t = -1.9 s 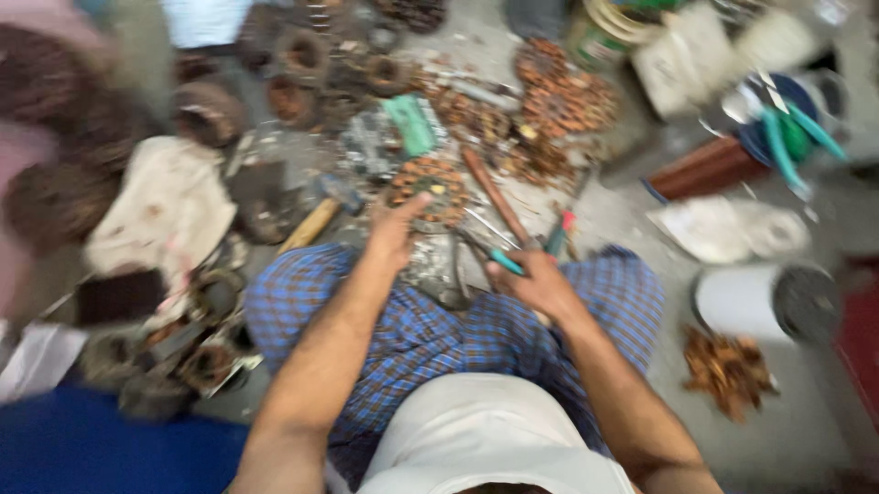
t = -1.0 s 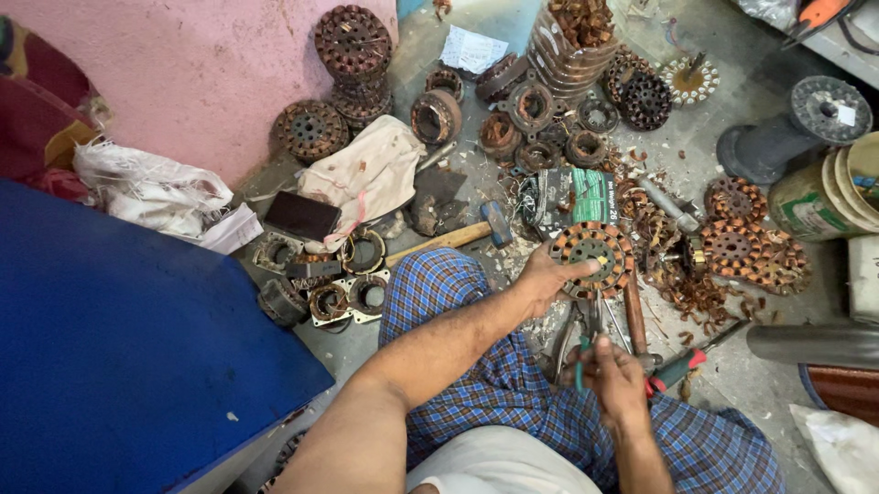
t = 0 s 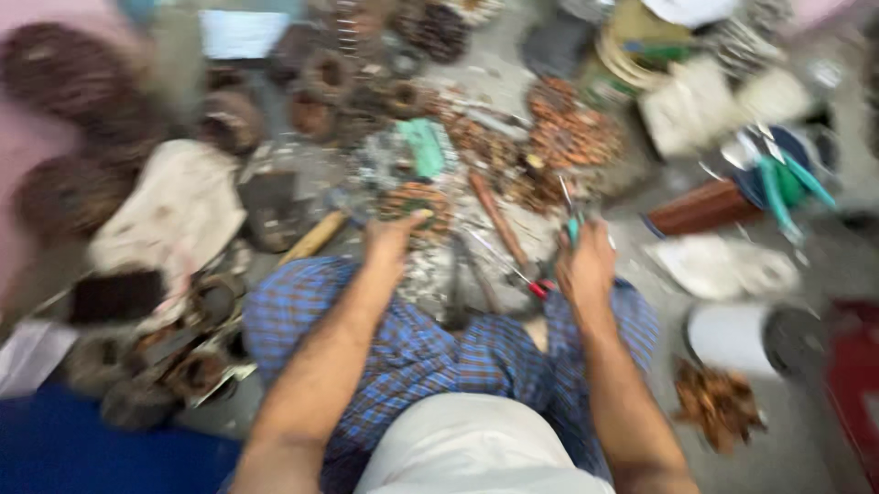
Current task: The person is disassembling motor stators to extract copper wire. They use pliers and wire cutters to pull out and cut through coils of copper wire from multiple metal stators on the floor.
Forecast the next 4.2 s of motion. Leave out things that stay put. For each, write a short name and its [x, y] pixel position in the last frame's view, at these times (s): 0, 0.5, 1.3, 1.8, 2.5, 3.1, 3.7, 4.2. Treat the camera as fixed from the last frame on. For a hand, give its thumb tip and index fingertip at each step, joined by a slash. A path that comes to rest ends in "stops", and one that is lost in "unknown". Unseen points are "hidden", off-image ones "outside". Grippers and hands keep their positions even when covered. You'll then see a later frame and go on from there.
round stator with copper coils: [415, 210] [418, 207] [442, 210] [458, 218] [452, 220] [431, 224] [432, 212] [441, 208]
teal-handled pliers: [573, 220] [525, 258] [478, 290] [485, 298] [485, 289] [566, 249] [497, 280] [488, 280]
left hand: [422, 215]/[409, 202] [425, 208]/[387, 208] [448, 213]/[434, 193] [455, 221]/[429, 201] [453, 222]/[411, 211] [434, 223]/[420, 216] [439, 216]/[393, 220] [450, 214]/[430, 202]
right hand: [570, 235]/[575, 235] [517, 269]/[513, 273] [493, 277]/[481, 300] [500, 283]/[490, 313] [486, 293]/[478, 307] [560, 264]/[563, 250] [496, 294]/[494, 299] [480, 277]/[475, 300]

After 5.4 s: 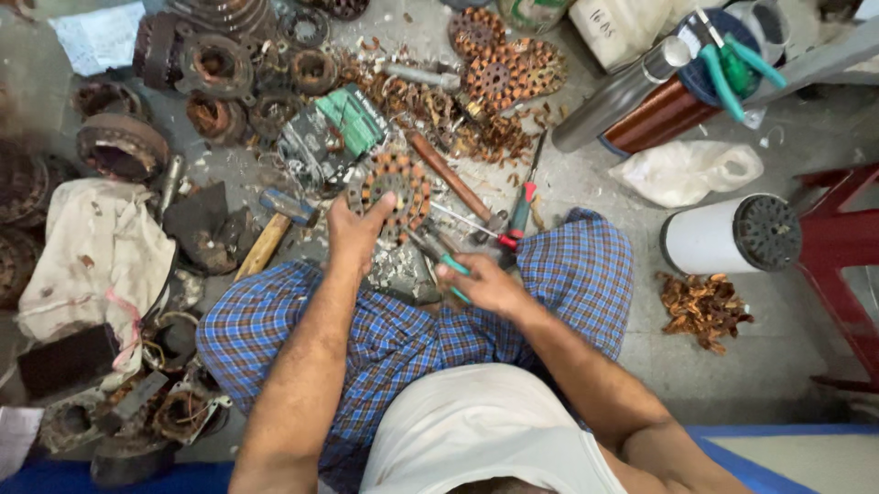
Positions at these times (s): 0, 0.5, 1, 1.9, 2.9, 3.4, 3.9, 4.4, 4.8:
round stator with copper coils: [389, 193] [400, 212] [382, 189] [388, 187] [366, 193] [370, 188] [384, 183] [395, 207] [376, 192]
teal-handled pliers: [449, 262] [431, 273] [537, 176] [440, 268] [535, 170] [449, 243] [440, 263] [431, 270] [541, 172]
left hand: [393, 198]/[379, 188] [405, 212]/[377, 201] [376, 190]/[360, 194] [389, 194]/[368, 186] [365, 198]/[326, 201] [378, 189]/[335, 191] [384, 187]/[360, 170] [403, 207]/[367, 181] [370, 191]/[344, 182]
right hand: [435, 270]/[435, 280] [433, 286]/[445, 279] [537, 189]/[547, 184] [451, 251]/[436, 276] [533, 193]/[545, 183] [447, 260]/[456, 267] [454, 242]/[436, 267] [433, 281]/[438, 266] [546, 193]/[549, 179]

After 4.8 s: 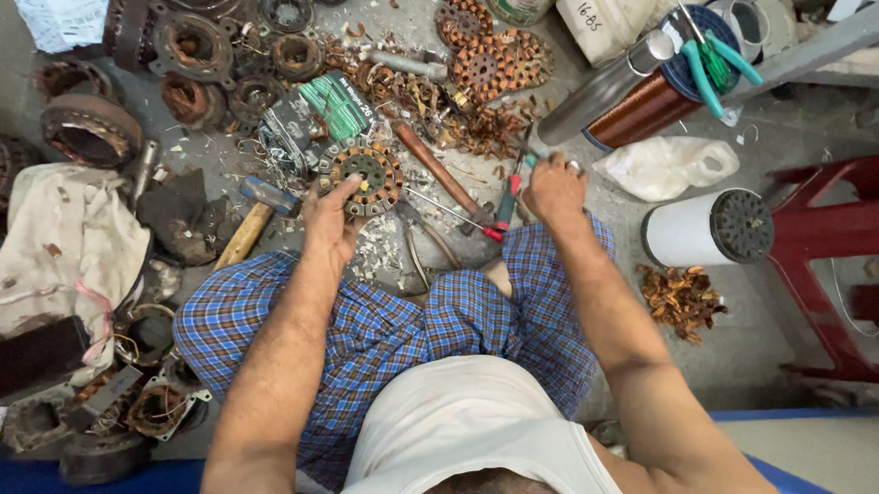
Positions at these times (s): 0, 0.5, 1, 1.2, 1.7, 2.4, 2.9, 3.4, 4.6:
round stator with copper coils: [365, 180] [358, 176] [365, 177] [368, 179] [381, 176] [386, 186] [359, 184] [359, 176] [369, 191]
teal-handled pliers: [532, 161] [443, 232] [449, 228] [446, 228] [443, 253] [431, 263] [535, 149] [448, 225] [467, 211]
left hand: [359, 179]/[331, 170] [367, 180]/[317, 182] [371, 181]/[326, 172] [378, 184]/[341, 164] [386, 189]/[342, 167] [399, 207]/[376, 179] [361, 181]/[323, 178] [365, 175]/[320, 169] [377, 188]/[339, 176]
right hand: [536, 182]/[539, 167] [440, 245]/[448, 253] [447, 242]/[456, 250] [443, 241]/[452, 250] [458, 240]/[456, 268] [434, 277]/[446, 268] [535, 164]/[544, 156] [443, 240]/[452, 249] [465, 226]/[465, 210]

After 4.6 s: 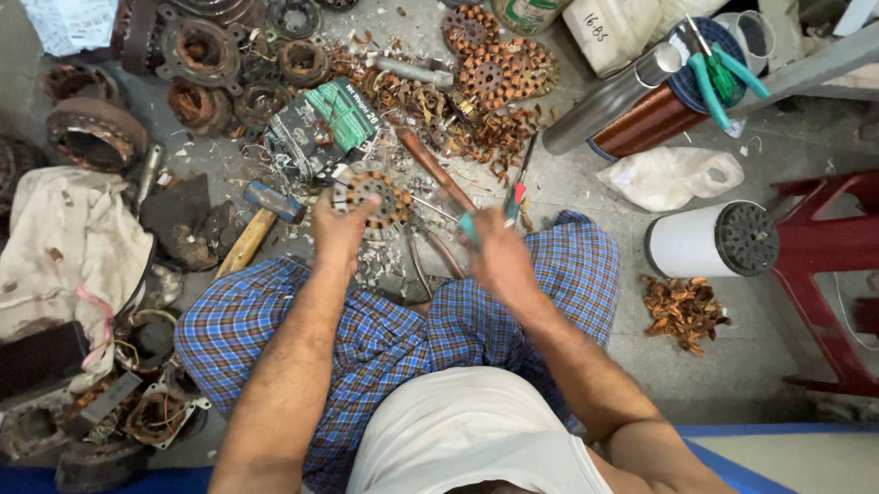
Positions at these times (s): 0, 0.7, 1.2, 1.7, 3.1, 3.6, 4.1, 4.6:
round stator with copper coils: [371, 202] [360, 186] [366, 187] [376, 180] [356, 180] [368, 176] [373, 181] [353, 185]
teal-handled pliers: [468, 224] [445, 241] [446, 237] [436, 256] [452, 234] [440, 246] [428, 250] [513, 161]
left hand: [379, 199]/[341, 185] [368, 189]/[319, 187] [376, 188]/[322, 184] [381, 190]/[349, 169] [367, 184]/[332, 177] [375, 186]/[352, 168] [387, 197]/[355, 177] [365, 186]/[323, 176]
right hand: [465, 239]/[466, 223] [445, 258]/[446, 257] [445, 255]/[455, 264] [451, 246]/[446, 273] [451, 250]/[453, 253] [432, 250]/[433, 273] [430, 266]/[442, 259] [513, 181]/[523, 171]

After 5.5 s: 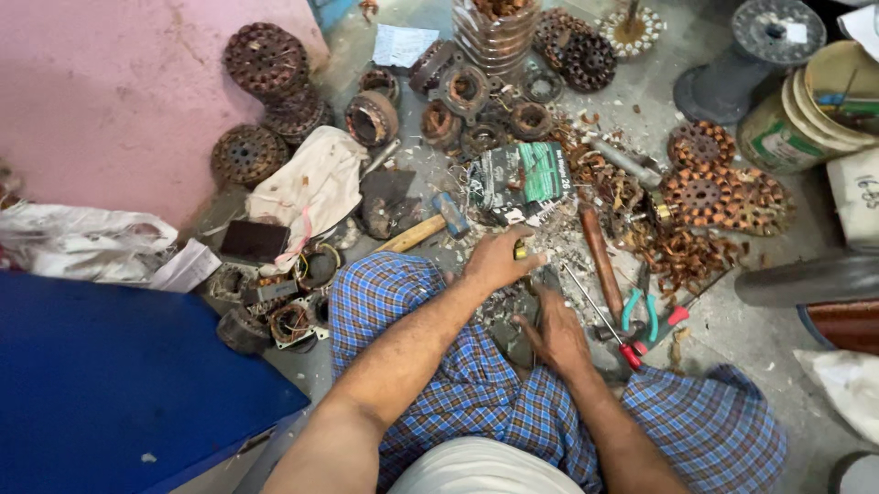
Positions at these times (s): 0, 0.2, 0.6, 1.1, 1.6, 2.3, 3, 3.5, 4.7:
round stator with copper coils: [519, 247] [515, 250] [517, 230] [520, 227] [521, 232] stops
dark metal wire cutters: [541, 299] [550, 293] [553, 303] [553, 289] stops
left hand: [541, 260]/[529, 227] [522, 250]/[521, 223] [519, 249]/[507, 226] [508, 248]/[509, 218] [511, 252]/[524, 220] [510, 253]/[526, 226] [518, 246]/[518, 222] [523, 254]/[525, 232] [517, 251]/[517, 228]
right hand: [521, 318]/[539, 285] [538, 310]/[556, 293] [548, 335]/[566, 313] [545, 312]/[545, 304] [544, 299]/[544, 295] [535, 301]/[547, 301] [546, 300]/[550, 309] [546, 296]/[548, 295] [546, 298]/[556, 311]

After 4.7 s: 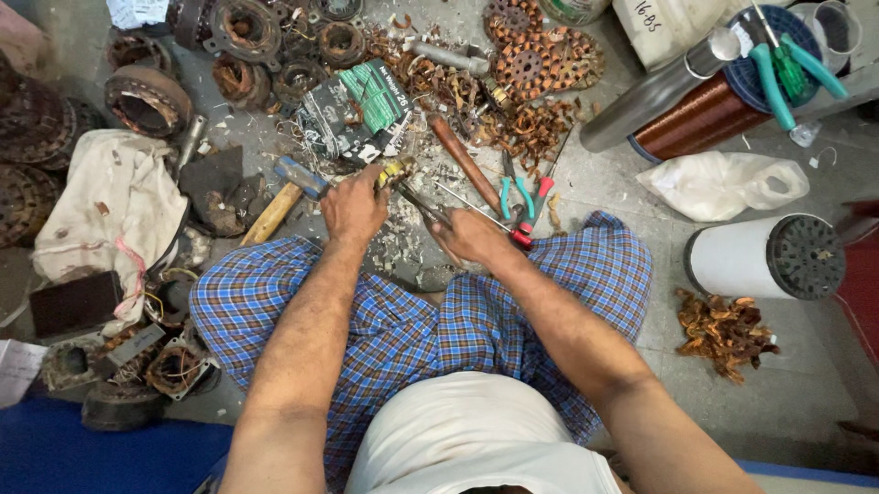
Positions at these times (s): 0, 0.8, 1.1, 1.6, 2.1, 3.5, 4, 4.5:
left hand: [389, 194]/[380, 171] [394, 194]/[399, 175] [398, 196]/[394, 167] [392, 197]/[379, 171] [396, 198]/[391, 174] stops
right hand: [432, 228]/[446, 236] [412, 246]/[432, 235] [416, 227]/[437, 219] [428, 227]/[442, 235] [423, 229]/[436, 231] [427, 231]/[432, 233] [427, 229]/[432, 231] [420, 234]/[440, 209]

